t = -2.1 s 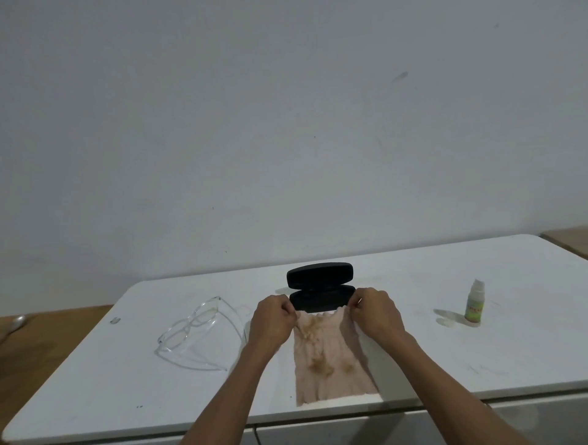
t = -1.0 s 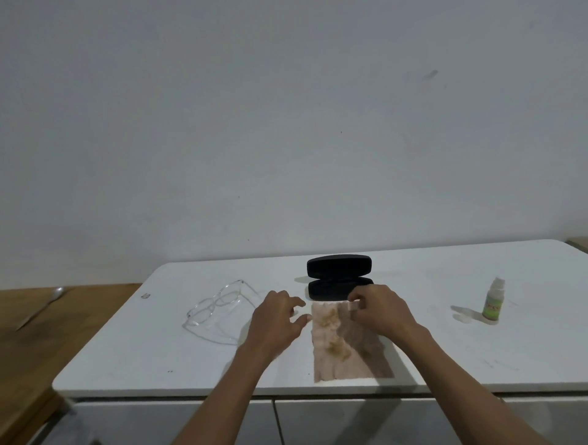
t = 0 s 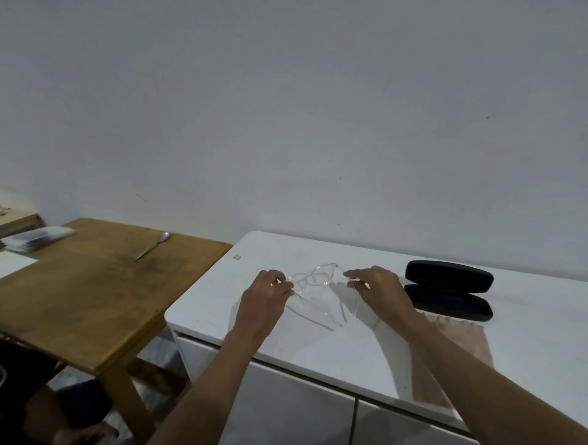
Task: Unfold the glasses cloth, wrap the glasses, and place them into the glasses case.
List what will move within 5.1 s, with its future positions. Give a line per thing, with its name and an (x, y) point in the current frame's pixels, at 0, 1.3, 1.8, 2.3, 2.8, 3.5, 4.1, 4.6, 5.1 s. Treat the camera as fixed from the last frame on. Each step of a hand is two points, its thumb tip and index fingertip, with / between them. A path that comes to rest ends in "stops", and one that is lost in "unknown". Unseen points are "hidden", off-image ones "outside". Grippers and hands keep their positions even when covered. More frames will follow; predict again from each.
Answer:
beige glasses cloth: (458, 349) (458, 349) (458, 349) (452, 365) (451, 365) (457, 382) stops
clear-framed glasses: (312, 283) (452, 354) (454, 359) stops
left hand: (288, 296)/(288, 291) (413, 339)/(412, 332) (386, 329)/(406, 323) (417, 312)/(416, 312) (413, 317)/(416, 315) (427, 311)/(409, 338) (398, 322)/(398, 331) (436, 342)/(435, 341) (440, 357)/(436, 354)
right hand: (356, 282)/(346, 274) (511, 347)/(508, 339) (529, 351)/(508, 338) (480, 331)/(492, 338) (500, 331)/(493, 334) (517, 349)/(506, 362) (528, 360)/(528, 370) (496, 360)/(488, 353) (493, 366)/(489, 368)

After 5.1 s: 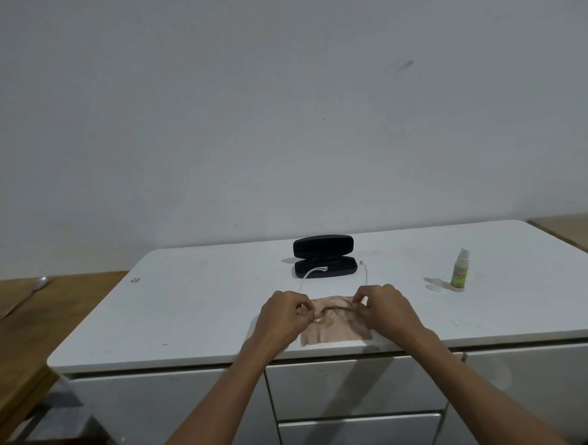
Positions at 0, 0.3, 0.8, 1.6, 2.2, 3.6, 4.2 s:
beige glasses cloth: (334, 321) (335, 321) (335, 321) (335, 320) (332, 312) (332, 305) (332, 305)
clear-framed glasses: (333, 308) (333, 308) (333, 308) (333, 308) (333, 308) (333, 308) (333, 293)
left hand: (316, 307)/(315, 306) (312, 316)/(314, 317) (323, 308)/(321, 305) (319, 329)/(316, 325) (306, 320)/(312, 322) (296, 298)/(293, 291) (307, 287)/(312, 282)
right hand: (354, 302)/(354, 304) (355, 303)/(358, 308) (351, 303)/(348, 301) (360, 327)/(356, 322) (358, 311)/(355, 312) (366, 288)/(371, 276) (360, 278)/(356, 273)

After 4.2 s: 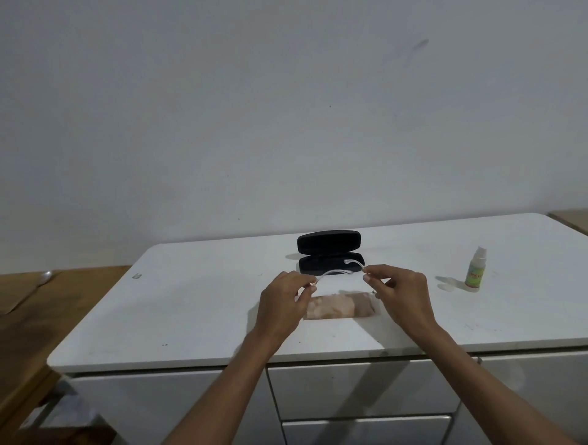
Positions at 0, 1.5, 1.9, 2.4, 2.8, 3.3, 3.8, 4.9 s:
beige glasses cloth: (338, 306) (338, 308) (337, 304) (329, 271) (326, 255) (326, 261) stops
clear-framed glasses: (339, 293) (340, 301) (339, 298) (332, 265) (330, 252) (329, 258) (330, 258) hidden
left hand: (311, 286)/(316, 281) (325, 317)/(325, 296) (326, 313)/(325, 295) (314, 280)/(316, 262) (316, 266)/(318, 251) (313, 266)/(318, 256) (310, 232)/(306, 228) (315, 255)/(311, 247)
right hand: (367, 277)/(363, 272) (352, 318)/(343, 287) (359, 310)/(345, 287) (351, 278)/(341, 255) (346, 261)/(338, 245) (346, 261)/(337, 251) (346, 229)/(345, 228) (348, 251)/(348, 248)

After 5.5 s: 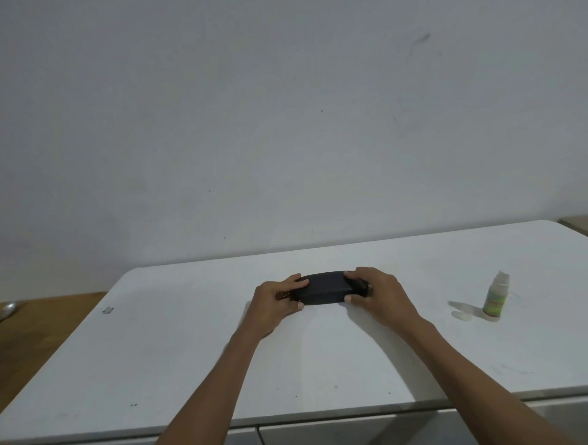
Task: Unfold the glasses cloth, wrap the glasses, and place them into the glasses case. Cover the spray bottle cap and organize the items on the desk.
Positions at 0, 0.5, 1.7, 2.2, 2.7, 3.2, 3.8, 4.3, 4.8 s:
black glasses case: (327, 287) (323, 280) (315, 249) stops
small clear bottle cap: (461, 316) (461, 316) (461, 316) (461, 316) (466, 315) (470, 314) (481, 255) (497, 271) (499, 270)
left hand: (301, 309)/(306, 282) (302, 297)/(300, 274) (294, 259)/(296, 244) (300, 271)/(290, 245) (406, 282)/(406, 262) (473, 328)/(485, 313) (492, 264)/(491, 250) (499, 276)/(505, 265) (501, 276)/(508, 267)
right hand: (348, 297)/(347, 276) (347, 287)/(344, 267) (335, 253)/(333, 241) (351, 257)/(349, 240) (462, 241)/(455, 226) (505, 287)/(506, 281) (502, 284)/(501, 282) (495, 294)/(496, 283) (495, 297)/(495, 284)

